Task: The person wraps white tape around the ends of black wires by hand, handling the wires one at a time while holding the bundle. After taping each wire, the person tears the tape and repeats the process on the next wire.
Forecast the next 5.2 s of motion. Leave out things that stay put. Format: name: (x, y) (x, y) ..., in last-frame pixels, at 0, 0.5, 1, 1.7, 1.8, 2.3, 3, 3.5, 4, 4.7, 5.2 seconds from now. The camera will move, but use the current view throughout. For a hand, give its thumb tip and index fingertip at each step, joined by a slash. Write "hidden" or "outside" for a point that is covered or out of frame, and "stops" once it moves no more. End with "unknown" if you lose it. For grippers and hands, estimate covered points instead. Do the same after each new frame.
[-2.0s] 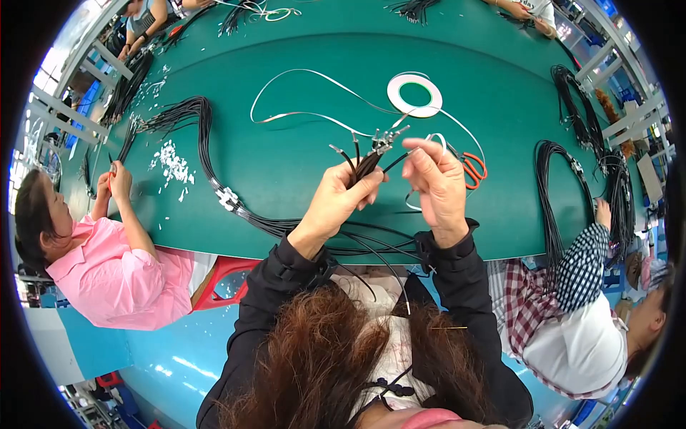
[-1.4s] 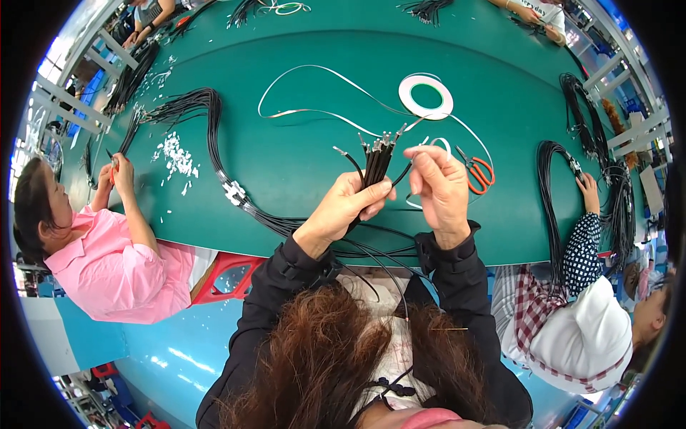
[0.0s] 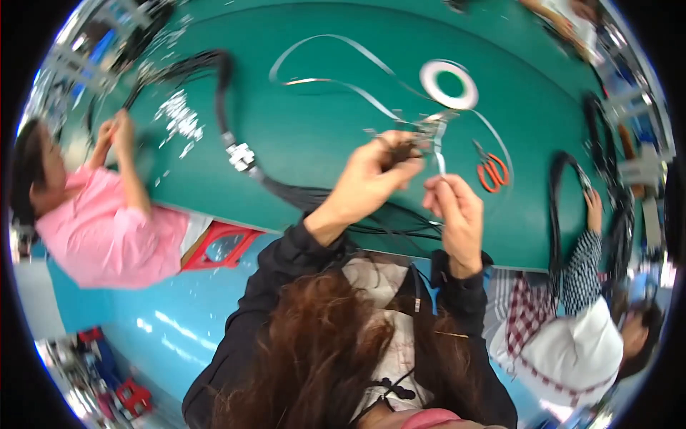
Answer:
bundle of black wires: (403, 151) (401, 147) (396, 151) (397, 169) (401, 170) (381, 138) (378, 139) (385, 150) (387, 159) (390, 168) (395, 188)
white tape strip: (441, 164) (429, 178) (420, 182) (424, 181) (434, 169) (441, 134) (365, 192) (425, 156) (425, 152) (422, 154) (422, 158)
left hand: (422, 161)/(420, 155) (417, 167)/(417, 162) (415, 165)/(414, 157) (417, 181)/(413, 170) (414, 179)/(411, 171) (404, 147)/(403, 148) (396, 153)/(399, 157) (403, 160)/(406, 154) (406, 167)/(412, 160) (410, 174)/(415, 165) (417, 184)/(416, 168)
right hand: (444, 185)/(432, 184) (439, 190)/(437, 191) (443, 189)/(443, 186) (429, 189)/(431, 181) (424, 192)/(425, 185) (454, 157)/(451, 152) (380, 198)/(371, 193) (436, 175)/(433, 169) (425, 174)/(426, 168) stops

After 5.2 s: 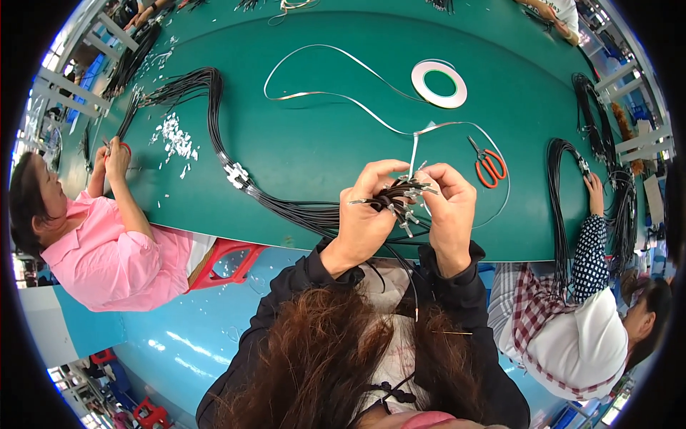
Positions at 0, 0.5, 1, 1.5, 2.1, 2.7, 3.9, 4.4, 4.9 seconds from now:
bundle of black wires: (388, 196) (387, 197) (382, 202) (371, 198) (370, 196) (369, 185) (360, 190) (370, 194) (372, 192)
white tape strip: (413, 163) (395, 163) (396, 160) (398, 156) (400, 156) (394, 152) (400, 160) (405, 160) (411, 166)
left hand: (410, 190)/(408, 174) (403, 197)/(406, 179) (401, 192)/(403, 173) (399, 187)/(399, 172) (400, 189)/(397, 170) (396, 178)/(397, 171) (393, 182)/(388, 176) (400, 187)/(397, 183) (404, 191)/(403, 186)
right hand: (419, 176)/(418, 178) (420, 177)/(417, 180) (415, 176)/(408, 177) (413, 176)/(405, 177) (412, 177)/(405, 179) (409, 180)/(407, 177) (406, 180)/(404, 174) (409, 192)/(410, 175) (417, 191)/(414, 181)

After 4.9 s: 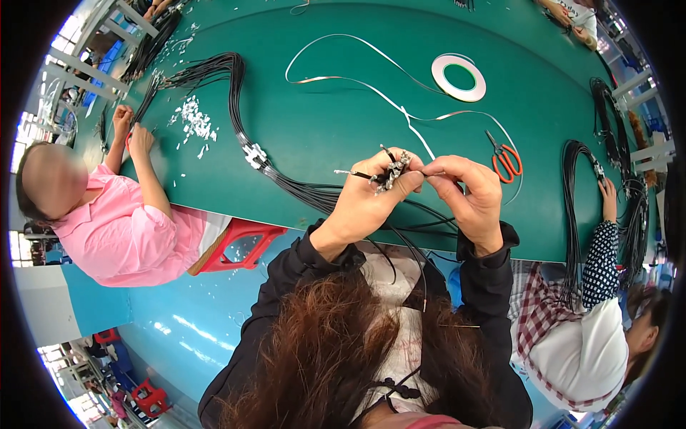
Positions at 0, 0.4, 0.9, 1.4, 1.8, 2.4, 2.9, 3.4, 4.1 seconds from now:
bundle of black wires: (389, 175) (386, 175) (402, 153) (406, 137) (406, 140) (401, 153) (403, 134) (399, 131) (401, 126)
white tape strip: (429, 151) (428, 150) (437, 140) (432, 142) (437, 128) (447, 126) (424, 136) (437, 137) (428, 149)
left hand: (421, 175)/(420, 171) (416, 178)/(418, 171) (425, 158)/(426, 153) (425, 143)/(429, 150) (433, 150)/(432, 148) (424, 158)/(422, 155) (421, 141)/(420, 147) (419, 138)/(418, 144) (419, 135)/(418, 138)
right hand: (433, 176)/(431, 166) (432, 176)/(432, 169) (446, 155)/(445, 146) (445, 151)/(447, 139) (442, 149)/(442, 141) (437, 155)/(443, 145) (436, 144)/(437, 134) (438, 148)/(440, 130) (434, 137)/(432, 120)

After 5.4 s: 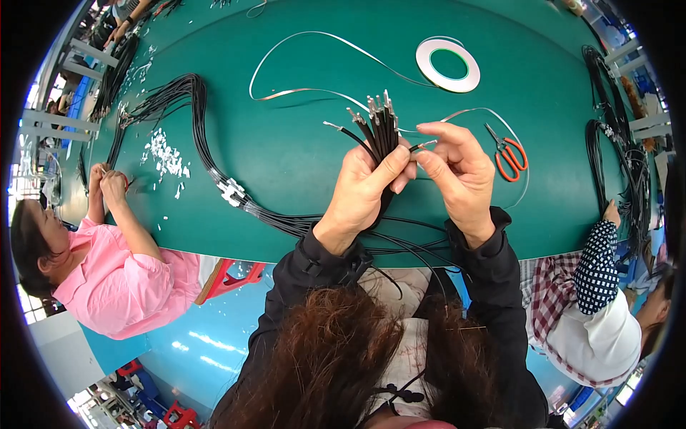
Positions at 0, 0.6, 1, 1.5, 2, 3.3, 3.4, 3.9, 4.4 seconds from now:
bundle of black wires: (383, 139) (380, 135) (379, 139) (386, 147) (381, 143) (379, 154) (376, 150) (384, 149) (388, 148)
white tape strip: (418, 161) (419, 155) (416, 157) (416, 165) (421, 176) (414, 158) (413, 158) (418, 167) (424, 177)
left hand: (404, 148)/(408, 155) (402, 145)/(405, 149) (401, 147)/(403, 149) (408, 151)/(407, 153) (402, 151)/(408, 154) (405, 166)/(403, 161) (403, 164)/(402, 161) (405, 163)/(412, 172) (408, 160)/(411, 180)
right hand: (422, 158)/(422, 133) (427, 156)/(429, 147) (423, 156)/(427, 148) (422, 154)/(427, 146) (422, 155)/(424, 148) (418, 169)/(414, 158) (418, 169)/(414, 156) (423, 173)/(420, 155) (431, 170)/(428, 156)

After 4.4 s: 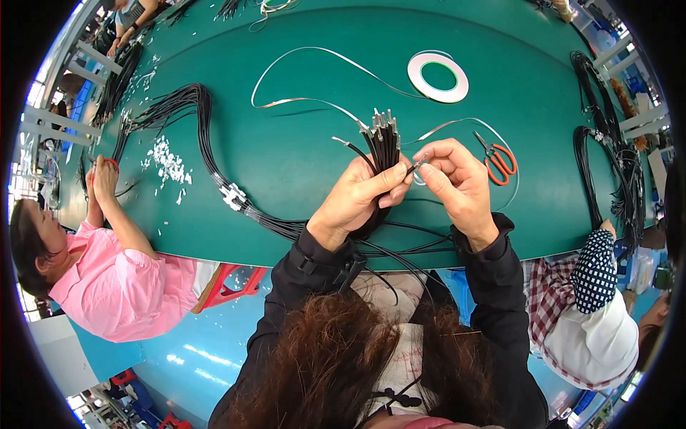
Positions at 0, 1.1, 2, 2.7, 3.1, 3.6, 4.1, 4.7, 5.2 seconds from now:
bundle of black wires: (384, 150) (385, 151) (387, 165) (386, 156) (390, 164) (387, 172) (392, 177) (392, 189) (394, 182)
white tape strip: (418, 177) (420, 174) (411, 185) (436, 185) (453, 156) (414, 173) (424, 161) (423, 167) (429, 163)
left hand: (403, 161)/(406, 180) (404, 162)/(409, 175) (402, 183)/(405, 197) (407, 167)/(415, 169) (406, 176)/(407, 176) (406, 185)/(407, 180) (415, 183)/(412, 172) (412, 184)/(405, 180) (416, 187)/(416, 180)
right hand: (424, 170)/(422, 157) (428, 174)/(426, 170) (421, 189)/(420, 186) (459, 163)/(449, 161) (467, 153)/(460, 149) (420, 181)/(411, 172) (429, 171)/(422, 161) (428, 173)/(420, 164) (431, 173)/(424, 167)

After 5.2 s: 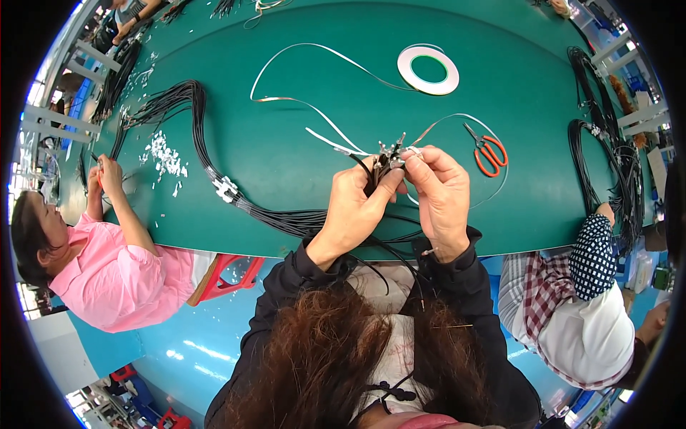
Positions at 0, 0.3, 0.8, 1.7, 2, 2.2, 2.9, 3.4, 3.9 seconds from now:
bundle of black wires: (379, 172) (379, 175) (362, 172) (358, 165) (374, 160) (370, 161) (376, 164) (379, 175) (388, 184)
left hand: (401, 176)/(402, 170) (396, 178)/(397, 175) (389, 172)/(389, 164) (388, 166)/(386, 161) (393, 164)/(393, 158) (390, 165)/(391, 159) (393, 168)/(394, 165) (399, 178)/(398, 171) (393, 178)/(397, 154)
right hand: (413, 162)/(407, 156) (412, 167)/(405, 161) (416, 180)/(409, 171) (423, 173)/(421, 167) (418, 169)/(413, 163) (410, 170)/(407, 161) (408, 168)/(406, 160) (412, 165)/(412, 159) (409, 163)/(406, 158)

